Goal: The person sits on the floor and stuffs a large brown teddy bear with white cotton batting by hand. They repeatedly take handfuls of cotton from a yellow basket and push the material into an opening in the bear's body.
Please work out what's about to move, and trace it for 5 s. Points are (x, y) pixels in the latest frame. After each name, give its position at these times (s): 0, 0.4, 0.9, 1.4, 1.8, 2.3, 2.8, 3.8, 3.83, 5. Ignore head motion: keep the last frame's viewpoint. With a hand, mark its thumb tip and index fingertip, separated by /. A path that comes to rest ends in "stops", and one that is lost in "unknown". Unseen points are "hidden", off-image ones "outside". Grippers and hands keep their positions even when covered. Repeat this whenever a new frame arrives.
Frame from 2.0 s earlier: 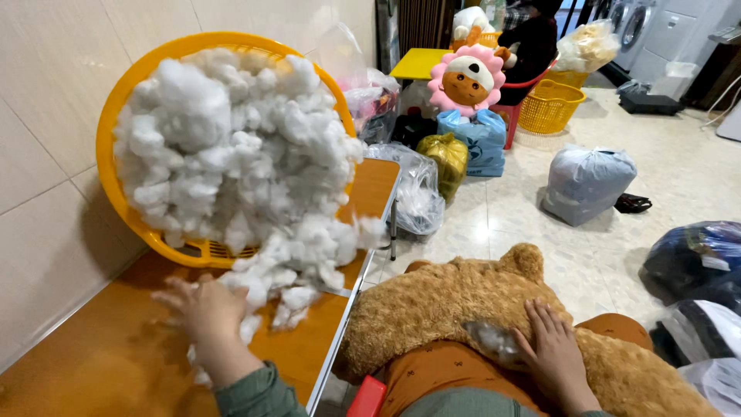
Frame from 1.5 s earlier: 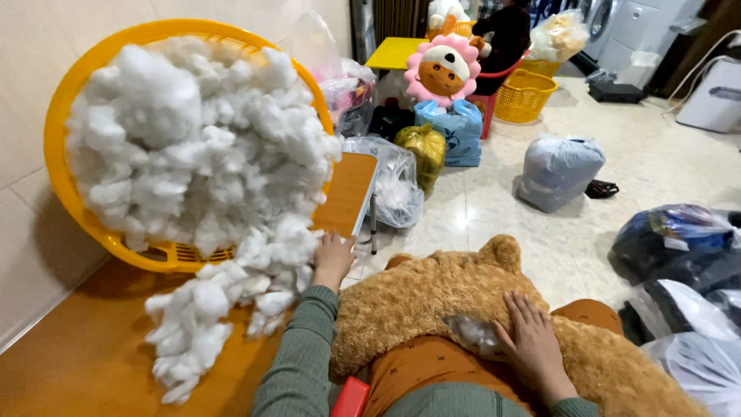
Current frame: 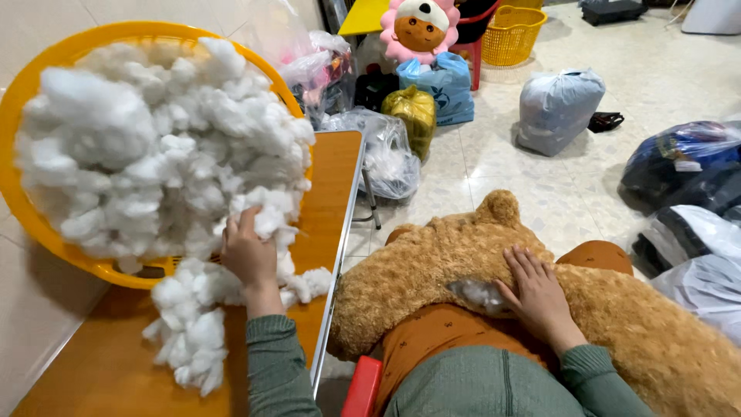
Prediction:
large brown teddy bear: (477, 261) (496, 262) (492, 265) (488, 262) stops
handful of white cotton: (270, 220) (453, 275) (480, 314) (471, 315) (468, 311) (459, 316) (460, 318) (458, 318) (458, 319) (464, 317)
left hand: (266, 229)/(258, 208) (448, 264)/(445, 253) (487, 360)/(488, 308) (444, 281)/(450, 231) (439, 259)/(446, 235) (446, 286)/(438, 242) (443, 269)/(444, 244) (439, 273)/(439, 243) (443, 276)/(440, 244) (453, 300)/(450, 250)
right hand: (498, 284)/(509, 249) (511, 278)/(513, 251) (494, 305)/(501, 257) (490, 306)/(500, 258) (487, 295)/(495, 252) (466, 276)/(448, 240) (472, 285)/(458, 245) (472, 292)/(461, 244) (472, 289)/(461, 244) (483, 268)/(477, 248)

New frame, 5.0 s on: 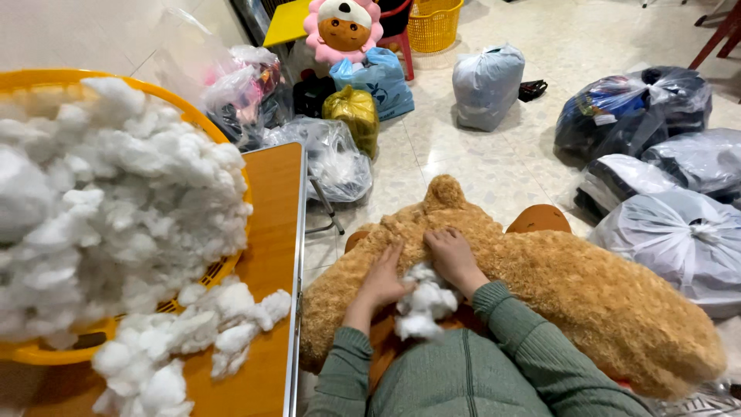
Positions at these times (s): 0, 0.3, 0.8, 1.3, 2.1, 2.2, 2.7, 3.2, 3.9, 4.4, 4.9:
left hand: (412, 289)/(400, 241) (411, 289)/(401, 241) (391, 255)/(393, 244) (422, 280)/(391, 236) (394, 255)/(392, 250) (405, 261)/(391, 244) (409, 273)/(404, 229) (395, 254)/(394, 234) (396, 261)/(395, 234) (408, 268)/(397, 232) (404, 261)/(401, 238)
right hand: (435, 251)/(426, 233) (433, 248)/(433, 243) (422, 269)/(423, 235) (428, 264)/(431, 243) (426, 259)/(418, 237) (431, 258)/(425, 238) (432, 250)/(432, 246) (433, 270)/(418, 236) (432, 258)/(428, 238) (425, 251)/(425, 235) (424, 262)/(423, 237)

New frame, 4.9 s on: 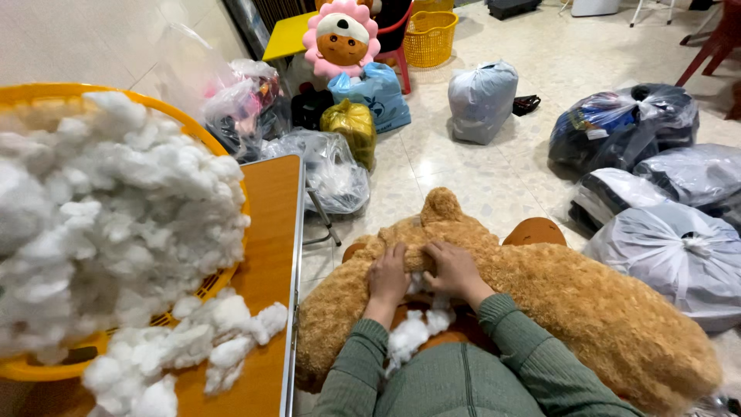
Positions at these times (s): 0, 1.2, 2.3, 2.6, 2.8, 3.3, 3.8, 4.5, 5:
handful of white cotton: (419, 323) (425, 315) (423, 318) (427, 324) (427, 317) (424, 321) (424, 316) (421, 322) (429, 309)
left hand: (407, 273)/(404, 250) (396, 253)/(404, 224) (399, 279)/(406, 239) (430, 307)/(421, 251) (405, 278)/(415, 242) (425, 283)/(417, 246) (400, 267)/(410, 244) (406, 307)/(410, 252) (430, 341)/(397, 267)
right hand: (427, 273)/(426, 249) (431, 258)/(429, 243) (442, 282)/(429, 253) (439, 272)/(440, 258) (439, 273)/(436, 251) (440, 274)/(436, 259) (437, 277)/(434, 257) (445, 327)/(417, 255) (445, 300)/(420, 250)

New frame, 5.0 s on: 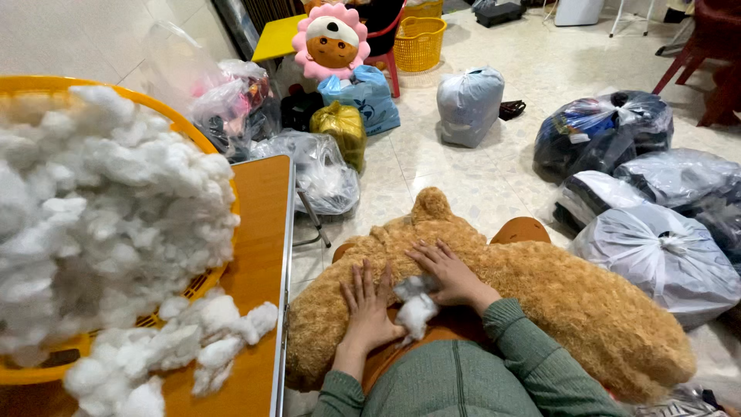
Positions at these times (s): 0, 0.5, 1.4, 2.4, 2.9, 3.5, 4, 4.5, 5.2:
handful of white cotton: (415, 307) (415, 283) (404, 280) (404, 284) (404, 279) hidden hidden hidden hidden
left hand: (416, 339)/(383, 266) (413, 288)/(393, 244) (383, 264)/(383, 235) (393, 253)/(393, 242) (404, 286)/(398, 246) (387, 267)/(388, 254) (391, 265)/(393, 248) (404, 273)/(390, 244) (402, 251)/(401, 240)
right hand: (430, 299)/(406, 249) (415, 296)/(410, 249) (412, 291)/(404, 247) (410, 280)/(406, 244) (417, 260)/(415, 249) (411, 267)/(413, 251) (411, 257)/(413, 237) (429, 266)/(428, 222) (439, 285)/(436, 221)

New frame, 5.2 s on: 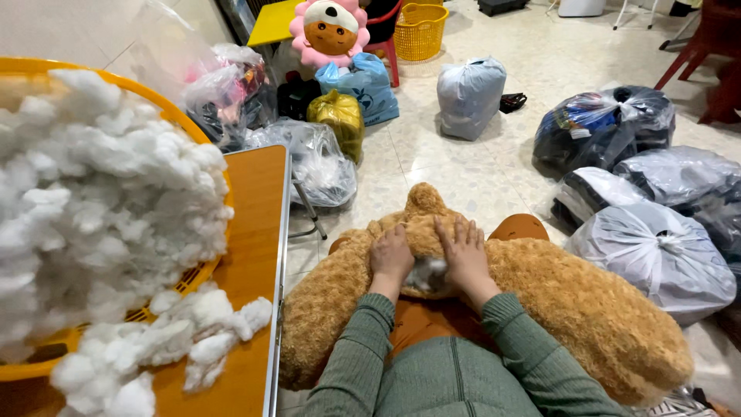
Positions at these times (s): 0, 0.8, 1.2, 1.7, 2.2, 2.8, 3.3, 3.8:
left hand: (400, 244)/(399, 232) (419, 251)/(405, 235) (408, 247)/(408, 250) (445, 282)/(417, 225) (411, 263)/(409, 235) (420, 268)/(418, 231) (428, 276)/(418, 233) (421, 282)/(415, 232)
right hand: (437, 279)/(435, 214) (439, 273)/(444, 223) (458, 259)/(447, 224) (449, 263)/(447, 227) (450, 269)/(445, 226) (447, 269)/(435, 231) (441, 274)/(434, 233) (435, 286)/(432, 235)

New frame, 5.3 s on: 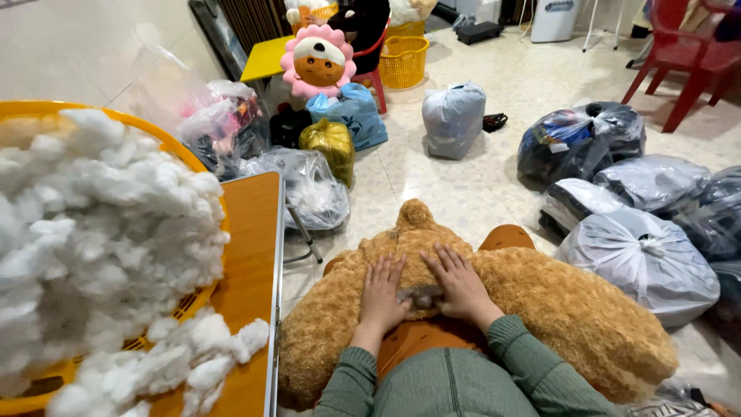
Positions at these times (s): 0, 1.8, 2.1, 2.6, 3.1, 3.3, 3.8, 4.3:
right hand: (432, 304)/(421, 250) outside (420, 299)/(414, 313) (421, 302)/(406, 300) (432, 255)/(432, 255) (442, 263)/(440, 258) (438, 268)/(435, 258) (435, 268)/(434, 258)

